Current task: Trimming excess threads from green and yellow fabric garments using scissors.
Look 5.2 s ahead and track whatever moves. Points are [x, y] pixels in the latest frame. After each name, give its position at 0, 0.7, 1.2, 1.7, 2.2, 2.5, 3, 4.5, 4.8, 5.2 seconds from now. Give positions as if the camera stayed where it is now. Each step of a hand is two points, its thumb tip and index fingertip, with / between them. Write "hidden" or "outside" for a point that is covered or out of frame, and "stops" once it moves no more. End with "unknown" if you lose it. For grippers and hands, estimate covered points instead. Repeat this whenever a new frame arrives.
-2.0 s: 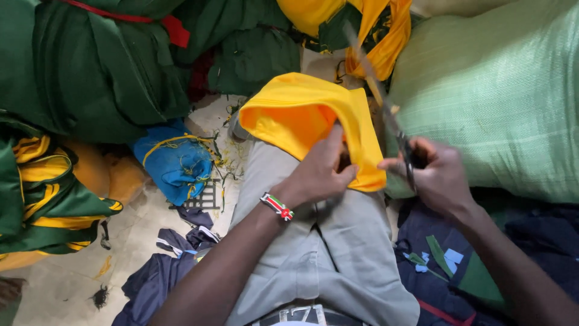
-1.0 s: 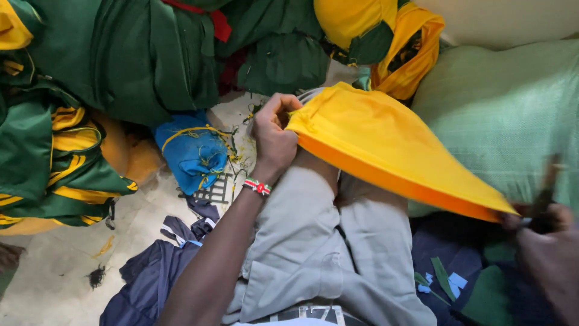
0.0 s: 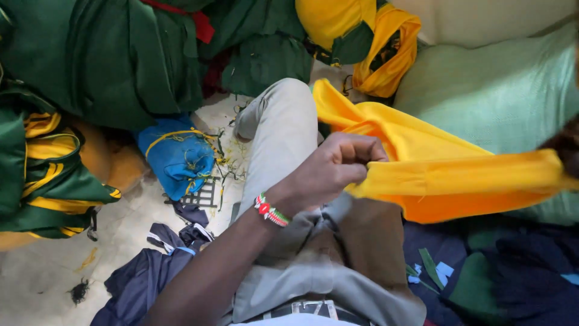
large metal scissors with black handles: hidden [322, 72] [322, 75] [322, 77] [321, 81] [371, 120] [363, 126] [440, 91] [391, 139] [376, 118]
yellow garment with a green panel: [434, 168] [353, 174] [351, 173] [354, 175] [350, 172] [357, 166] [357, 167] [364, 160] [353, 153] [358, 168]
left hand: [354, 175]/[377, 168] [311, 137]/[312, 120] [265, 116]/[273, 126] [299, 145]/[295, 140] [275, 133]/[280, 135] [277, 131]/[280, 128] [283, 133]/[284, 132] [261, 142]/[262, 138] [264, 152]/[261, 139] [295, 153]/[302, 144]
right hand: [474, 140]/[489, 119] [340, 114]/[346, 109] [342, 118]/[344, 112] [342, 118]/[344, 112] [344, 122]/[350, 109] [404, 157]/[420, 134] [409, 166]/[435, 146] [429, 153]/[448, 145] [400, 186]/[414, 181] [380, 171]/[399, 166]

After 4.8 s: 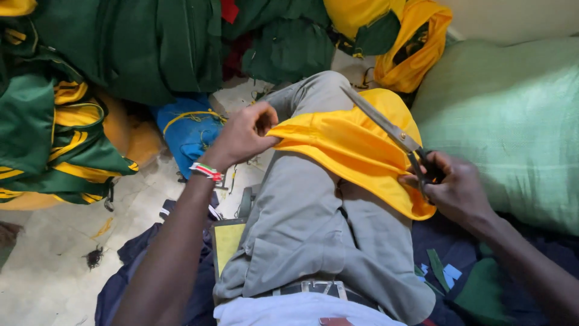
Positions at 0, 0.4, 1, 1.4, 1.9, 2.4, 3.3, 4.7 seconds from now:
large metal scissors with black handles: [401, 137] [389, 114] [334, 96] [333, 96] [361, 107] [397, 157] [384, 152] [375, 143]
yellow garment with a green panel: [362, 148] [368, 162] [367, 160] [362, 162] [362, 150] [373, 158] stops
left hand: [273, 139]/[271, 125] [304, 141]/[312, 132] [311, 129]/[315, 128] [318, 138]/[323, 132] [307, 126]/[315, 126] [315, 129]/[316, 130] [304, 123]/[306, 122] [295, 132]/[298, 132]
right hand: [405, 185]/[421, 181] [388, 167]/[407, 164] [339, 145]/[354, 141] [341, 144]/[354, 138] [365, 156]/[384, 148] [418, 207]/[454, 196] [399, 185]/[443, 175] [397, 189]/[429, 161]

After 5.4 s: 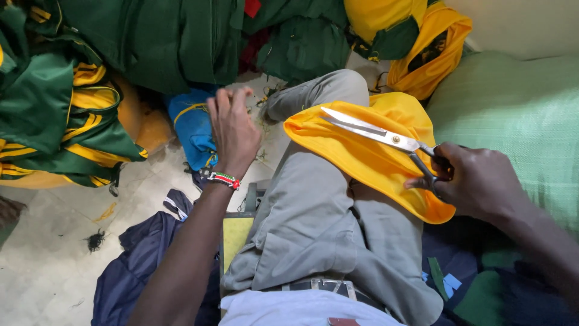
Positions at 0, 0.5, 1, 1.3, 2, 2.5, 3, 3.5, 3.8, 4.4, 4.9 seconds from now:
large metal scissors with black handles: [396, 139] [401, 143] [384, 137] [381, 138] [364, 76] [478, 108] outside [426, 124] [442, 128] [439, 187] [437, 188]
yellow garment with a green panel: [375, 154] [381, 155] [380, 154] [379, 154] [374, 152] [463, 118] [481, 82] [365, 113] [366, 111] [369, 112] [370, 115]
left hand: [249, 115]/[254, 93] [306, 120]/[310, 121] [302, 127]/[309, 125] [298, 126]/[304, 124] [336, 134]/[310, 127] [353, 70]/[366, 53] outside [398, 165]/[392, 164] [403, 139]/[385, 122] [403, 154]/[403, 126] [392, 156]/[396, 131]
right hand: [410, 189]/[448, 174] [416, 189]/[458, 174] [401, 175]/[438, 154] [406, 172]/[434, 157] [387, 130]/[397, 115] unknown

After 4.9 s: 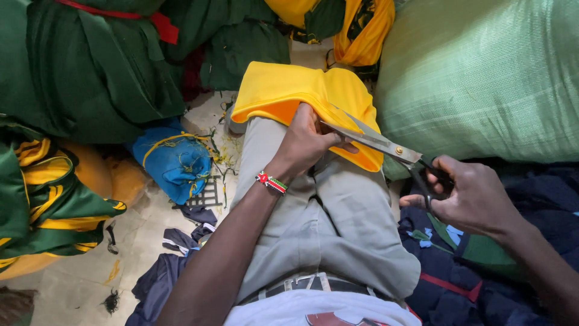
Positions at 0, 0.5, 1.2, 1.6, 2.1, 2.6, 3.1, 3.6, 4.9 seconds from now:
large metal scissors with black handles: [399, 151] [394, 154] [388, 149] [388, 148] [382, 145] [382, 143] [379, 141] [369, 139] [365, 139]
left hand: [341, 138]/[337, 112] [340, 141]/[338, 110] [348, 141]/[340, 112] [340, 128]/[336, 114] [333, 134]/[326, 115] [342, 138]/[330, 118] [323, 120]/[323, 111] [332, 137]/[323, 112] [313, 126]/[308, 106]
right hand: [405, 208]/[440, 192] [397, 212]/[432, 192] [391, 205]/[423, 190] [391, 199]/[422, 189] [383, 200]/[413, 180] [385, 200]/[417, 185] [383, 192]/[417, 184] [370, 197]/[403, 179] [367, 194]/[399, 182]

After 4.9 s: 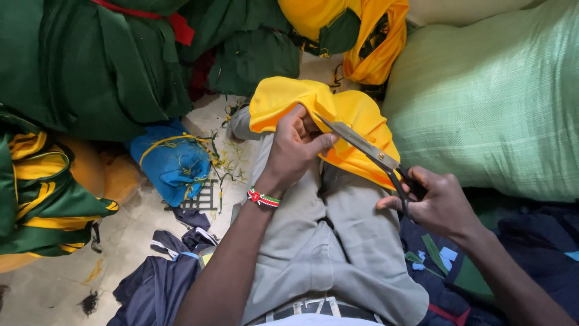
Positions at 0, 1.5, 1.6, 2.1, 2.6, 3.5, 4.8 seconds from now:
large metal scissors with black handles: [380, 157] [369, 149] [368, 148] [371, 149] [370, 152] [364, 145] [366, 156]
left hand: [334, 140]/[331, 120] [345, 152]/[327, 108] [345, 152]/[327, 111] [322, 116]/[326, 109] [341, 144]/[317, 84] [341, 146]/[322, 95] [330, 132]/[319, 101]
right hand: [378, 211]/[410, 201] [369, 204]/[394, 193] [366, 202]/[393, 189] [369, 201]/[396, 197] [368, 208]/[395, 194] [363, 201]/[390, 190] [363, 211]/[389, 202]

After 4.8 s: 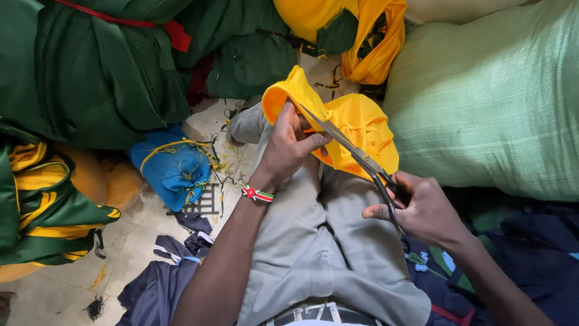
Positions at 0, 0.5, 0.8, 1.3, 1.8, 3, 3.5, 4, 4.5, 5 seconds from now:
large metal scissors with black handles: [365, 160] [357, 152] [357, 149] [354, 114] [388, 95] [548, 160] [425, 113] [413, 96] [347, 110] [349, 131]
yellow garment with a green panel: [337, 121] [338, 121] [336, 120] [341, 119] [352, 121] [430, 157] [394, 131] [361, 106] [310, 123] [316, 123]
left hand: [329, 137]/[318, 106] [325, 142]/[316, 115] [327, 146]/[317, 116] [340, 152]/[335, 106] [335, 100]/[330, 88] [343, 130]/[340, 124] [327, 117]/[337, 115] [347, 37]/[346, 54] [256, 162]/[263, 153] [290, 145]/[292, 147]
right hand: [363, 217]/[390, 207] [358, 209]/[384, 199] [356, 204]/[384, 193] [344, 167]/[373, 153] [380, 151]/[387, 148] [500, 205]/[511, 211] [416, 159]/[437, 153] [384, 145]/[404, 146] [341, 157]/[364, 152] [372, 169]/[379, 161]

